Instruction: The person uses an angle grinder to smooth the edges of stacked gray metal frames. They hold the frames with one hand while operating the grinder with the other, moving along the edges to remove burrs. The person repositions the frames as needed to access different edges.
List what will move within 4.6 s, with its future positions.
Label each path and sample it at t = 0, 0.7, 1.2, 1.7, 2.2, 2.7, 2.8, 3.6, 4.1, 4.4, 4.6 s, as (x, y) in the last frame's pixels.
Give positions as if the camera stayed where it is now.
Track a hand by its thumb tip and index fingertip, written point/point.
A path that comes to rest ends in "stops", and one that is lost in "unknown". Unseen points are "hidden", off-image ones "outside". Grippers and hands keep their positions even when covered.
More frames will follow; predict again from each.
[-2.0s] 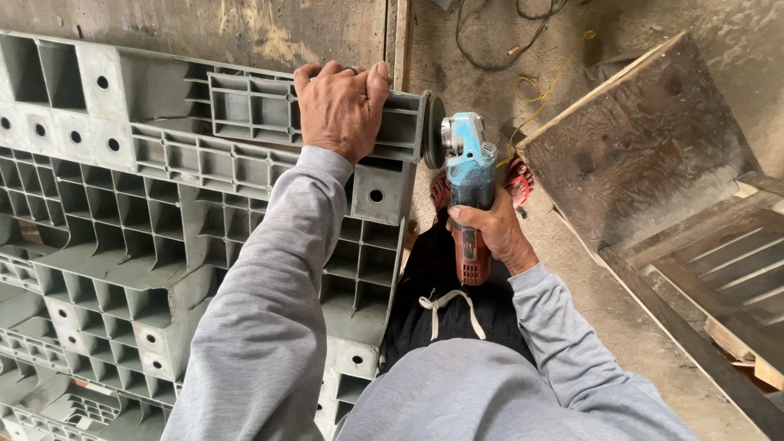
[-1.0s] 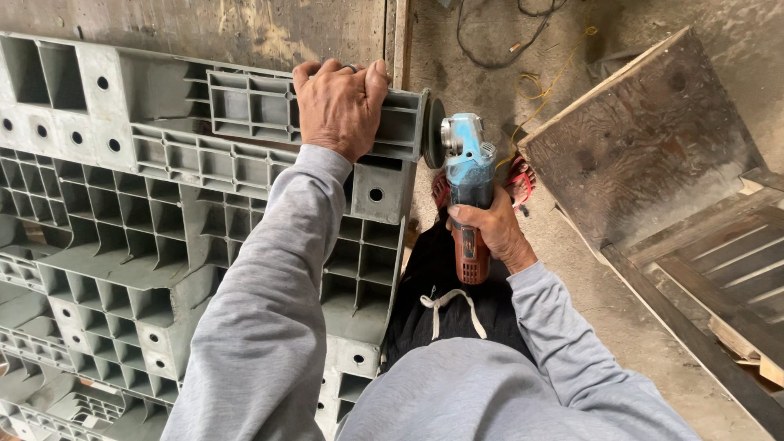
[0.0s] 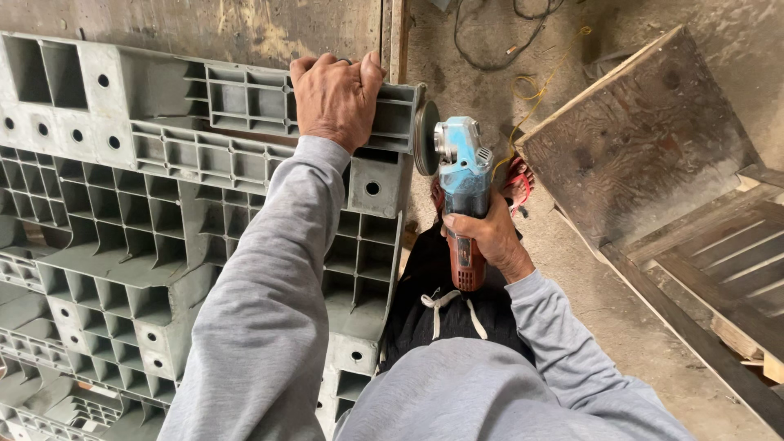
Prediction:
blue and red angle grinder: (466, 195) (472, 199) (473, 216) (467, 223) (467, 218) (465, 221) (464, 221) (459, 225) (463, 222) (481, 213) (472, 216)
narrow gray ribbed frame piece: (312, 108) (318, 105) (321, 100) (329, 98) (328, 95) (329, 94) (328, 95) (332, 87) (330, 89) (325, 89) (325, 94)
left hand: (372, 53)/(372, 87) (375, 52)/(371, 87) (371, 37)/(370, 82) (373, 39)/(376, 69) (371, 35)/(375, 70) (374, 34)/(377, 70) (372, 33)/(376, 67) (379, 32)/(381, 64) (376, 29)/(379, 66) (371, 33)/(376, 59) (367, 31)/(374, 66)
right hand: (450, 220)/(450, 193) (455, 223)/(457, 194) (468, 233)/(462, 209) (462, 237)/(452, 220) (459, 232)/(452, 220) (457, 234)/(446, 229) (457, 235)/(443, 235) (450, 241)/(442, 219) (453, 238)/(446, 223) (470, 225)/(461, 222) (458, 229)/(451, 222)

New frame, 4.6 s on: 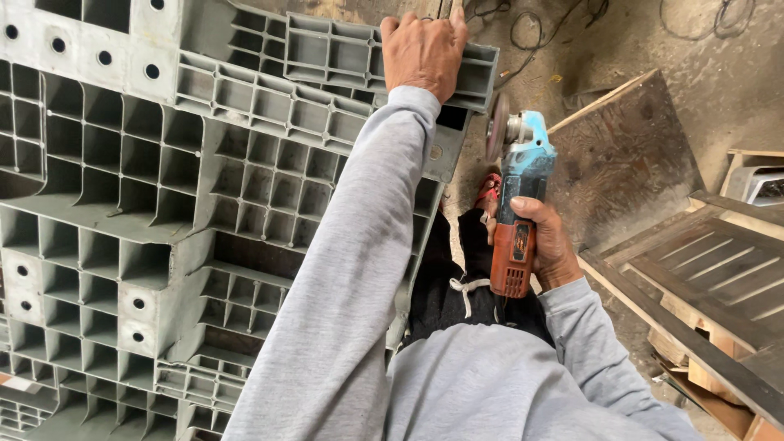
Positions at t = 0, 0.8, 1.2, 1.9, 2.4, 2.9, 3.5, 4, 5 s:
blue and red angle grinder: (524, 192) (528, 186) (528, 188) (524, 189) (519, 191) (524, 178) (526, 169) (513, 190) (521, 173)
narrow gray ribbed frame piece: (391, 62) (387, 63) (388, 61) (386, 62) (386, 59) (383, 58) (381, 61) (379, 59) (376, 57)
left hand: (460, 11)/(443, 48) (457, 17)/(442, 50) (457, 14)/(439, 50) (457, 11)/(436, 52) (455, 10)/(434, 53) (456, 9)/(431, 53) (452, 9)/(430, 55) (450, 11)/(428, 52) (448, 11)/(417, 58)
right hand: (516, 201)/(494, 201) (524, 198)/(507, 187) (523, 200)/(505, 196) (519, 201)/(497, 190) (515, 204)/(496, 188) (519, 189)/(504, 182) (520, 180)/(503, 174) (507, 201)/(492, 193) (518, 187)/(504, 175)

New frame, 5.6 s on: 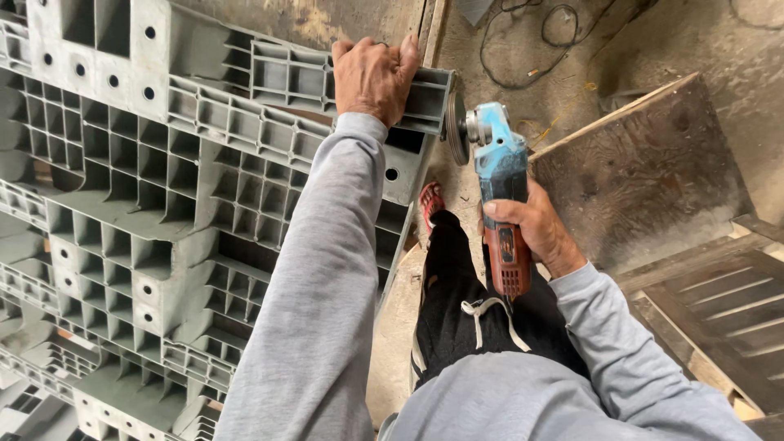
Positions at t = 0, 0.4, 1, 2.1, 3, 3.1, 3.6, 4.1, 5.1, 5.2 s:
blue and red angle grinder: (502, 190) (497, 201) (501, 187) (499, 192) (504, 178) (500, 197) (495, 193) (488, 186) (490, 179) (493, 180)
right hand: (491, 204)/(489, 191) (482, 221)/(481, 207) (489, 205)/(487, 193) (484, 209)/(481, 199) (489, 199)/(488, 187) (485, 213)/(482, 201) (480, 211)/(479, 196) (476, 197)/(475, 186) (477, 191)/(476, 178) (479, 192)/(480, 176)

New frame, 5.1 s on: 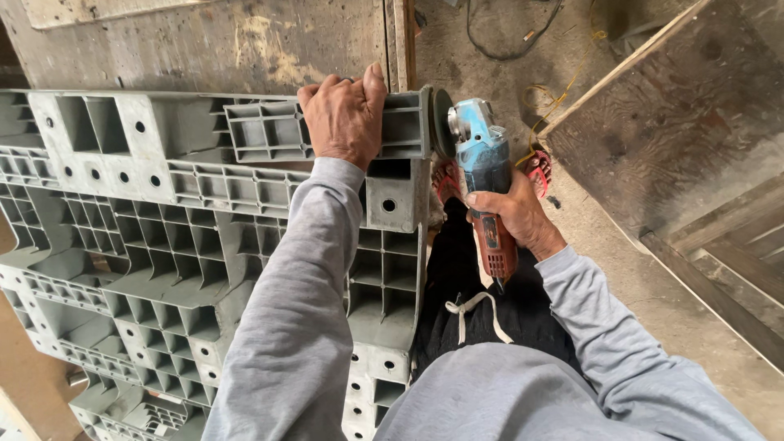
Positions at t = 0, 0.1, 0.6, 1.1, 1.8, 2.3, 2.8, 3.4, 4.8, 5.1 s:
blue and red angle grinder: (486, 179) (488, 180) (486, 172) (485, 167) (489, 220) (482, 227) (480, 223) stops
right hand: (472, 198)/(474, 179) (474, 198)/(477, 176) (472, 191)/(474, 170) (470, 188)/(473, 167) (475, 242)/(480, 207) (465, 254)/(469, 218) (465, 247)/(462, 220) (466, 247)/(463, 217) (470, 238)/(469, 214) (469, 239)/(469, 215)

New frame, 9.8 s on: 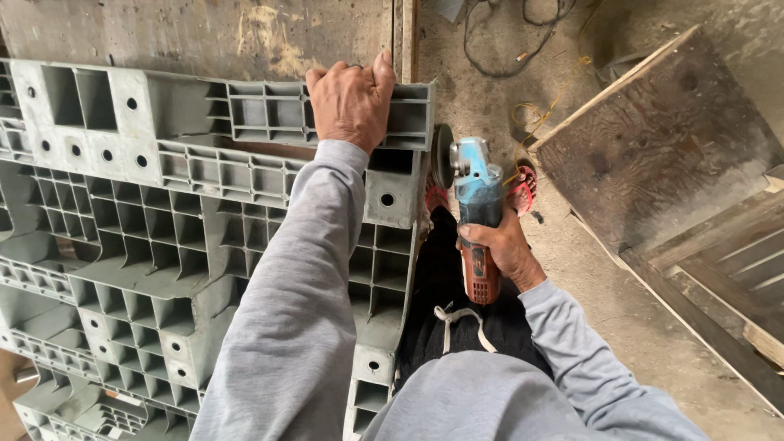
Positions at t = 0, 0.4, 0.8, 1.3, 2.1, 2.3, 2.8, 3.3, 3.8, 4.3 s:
left hand: (385, 53)/(369, 104) (386, 57)/(370, 106) (384, 57)/(370, 105) (384, 54)/(368, 104) (387, 52)/(368, 102) (389, 52)/(370, 99) (391, 46)/(375, 91) (380, 50)/(370, 73) (381, 54)/(370, 100) (376, 52)/(371, 95)
right hand: (464, 227)/(462, 209) (464, 221)/(465, 196) (462, 221)/(465, 199) (462, 220)/(466, 200) (463, 215)/(467, 205) (470, 224)/(474, 196) (468, 229)/(469, 209) (467, 230)/(464, 219) (466, 232)/(466, 212) (465, 225)/(465, 210)

